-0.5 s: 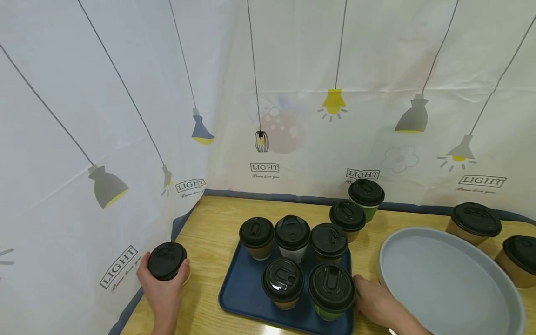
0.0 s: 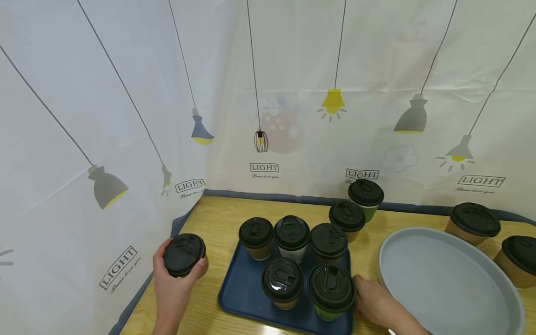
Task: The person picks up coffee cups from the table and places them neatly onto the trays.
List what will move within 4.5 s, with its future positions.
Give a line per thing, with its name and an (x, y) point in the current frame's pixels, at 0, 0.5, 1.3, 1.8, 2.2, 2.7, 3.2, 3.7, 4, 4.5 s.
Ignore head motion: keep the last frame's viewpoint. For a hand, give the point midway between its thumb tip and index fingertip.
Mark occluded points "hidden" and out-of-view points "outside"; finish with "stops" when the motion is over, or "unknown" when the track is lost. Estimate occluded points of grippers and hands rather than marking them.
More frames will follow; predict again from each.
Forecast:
brown paper cup with black lid: (186, 257) (220, 262) (238, 270) (240, 271) (240, 271) (237, 271) (221, 261) (208, 245) (202, 238) (200, 235)
dark blue rectangular tray: (283, 287) (283, 287) (283, 287) (283, 287) (283, 287) (281, 287) (263, 276) (251, 257) (242, 249) (240, 246)
green paper cup with black lid: (331, 291) (331, 291) (331, 291) (331, 291) (331, 291) (327, 293) (304, 275) (283, 255) (273, 246) (270, 242)
brown paper cup with black lid: (282, 283) (282, 283) (282, 283) (282, 283) (282, 283) (279, 284) (259, 270) (245, 252) (236, 244) (234, 240)
brown paper cup with black lid: (256, 236) (256, 236) (256, 236) (256, 236) (256, 236) (254, 236) (237, 227) (224, 215) (217, 209) (216, 207)
white paper cup with black lid: (291, 237) (291, 237) (291, 237) (291, 237) (291, 237) (289, 238) (270, 227) (255, 214) (246, 208) (244, 205)
brown paper cup with black lid: (328, 243) (328, 243) (328, 243) (328, 243) (328, 243) (326, 244) (303, 231) (286, 217) (277, 210) (274, 207)
left hand: (191, 243) (224, 248) (243, 257) (240, 257) (219, 256) (224, 277) (210, 269) (200, 254) (195, 247) (190, 240)

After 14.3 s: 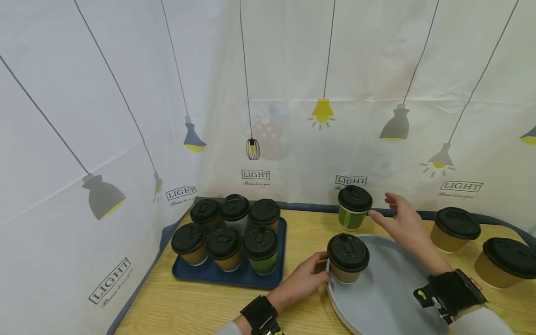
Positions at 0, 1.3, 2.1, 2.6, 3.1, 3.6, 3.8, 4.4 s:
green paper cup with black lid: (354, 206) (357, 200) (396, 222) (398, 231) (390, 240) (384, 244) (383, 244) (379, 243)
right hand: (373, 201) (354, 191) (386, 211) (386, 219) (380, 228) (374, 232) stops

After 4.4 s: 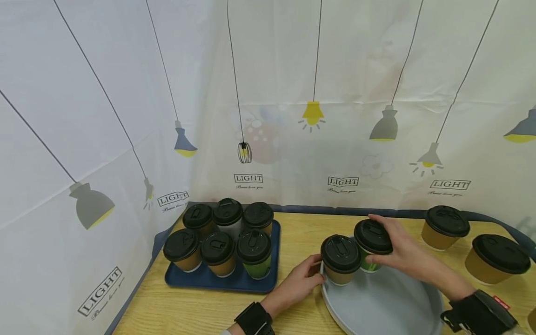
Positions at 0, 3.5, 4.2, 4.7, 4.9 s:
brown paper cup with black lid: hidden outside (516, 287) (499, 268) (476, 263)

